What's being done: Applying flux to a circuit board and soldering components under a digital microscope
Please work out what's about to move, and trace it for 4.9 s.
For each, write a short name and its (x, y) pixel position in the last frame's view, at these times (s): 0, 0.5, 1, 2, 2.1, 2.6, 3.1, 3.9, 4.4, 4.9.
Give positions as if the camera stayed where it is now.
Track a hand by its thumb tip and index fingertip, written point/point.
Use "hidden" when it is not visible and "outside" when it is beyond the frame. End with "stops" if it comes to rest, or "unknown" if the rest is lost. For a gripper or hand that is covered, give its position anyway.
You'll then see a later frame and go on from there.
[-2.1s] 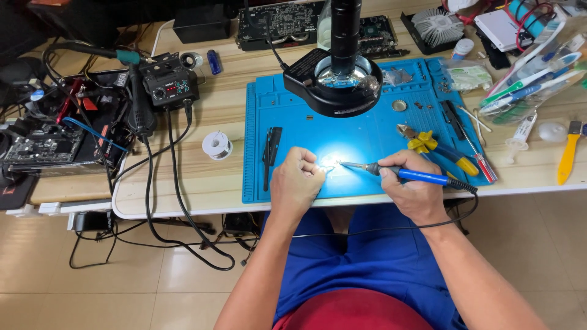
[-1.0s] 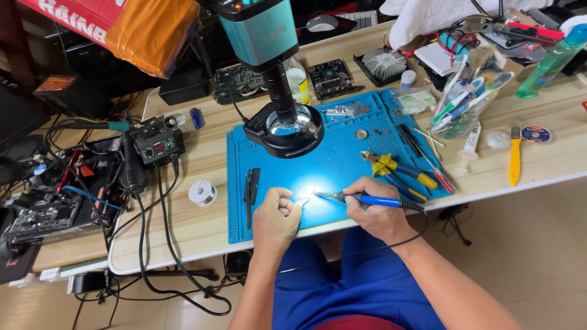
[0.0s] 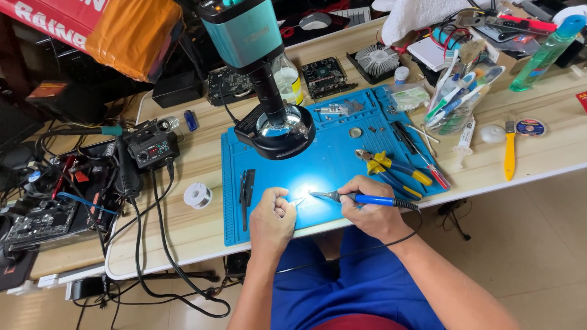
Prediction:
left hand: (288, 209)/(287, 196) (291, 209)/(288, 197) (288, 209)/(286, 196) (288, 210)/(288, 198) (288, 210)/(287, 198) (287, 210)/(288, 199) (289, 209)/(291, 209) (290, 210)/(284, 219) (289, 212)/(282, 221) (285, 212)/(289, 207)

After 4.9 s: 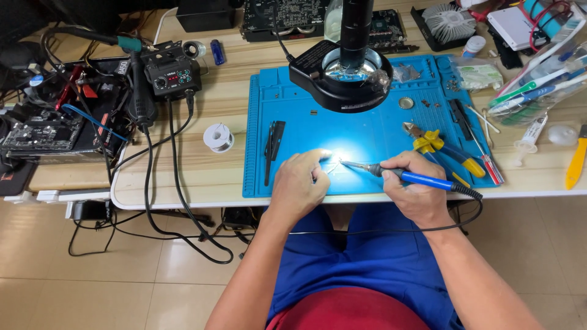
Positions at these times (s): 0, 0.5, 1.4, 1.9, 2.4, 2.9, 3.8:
short piece of solder wire: (331, 170) (329, 169) (328, 165) (327, 158) (328, 156) (327, 155) (320, 146)
left hand: (318, 175)/(323, 170) (314, 176)/(322, 156) (317, 173)/(320, 156) (314, 166)/(315, 151) (315, 164)/(316, 152) (314, 164)/(313, 150) (305, 154)/(310, 144)

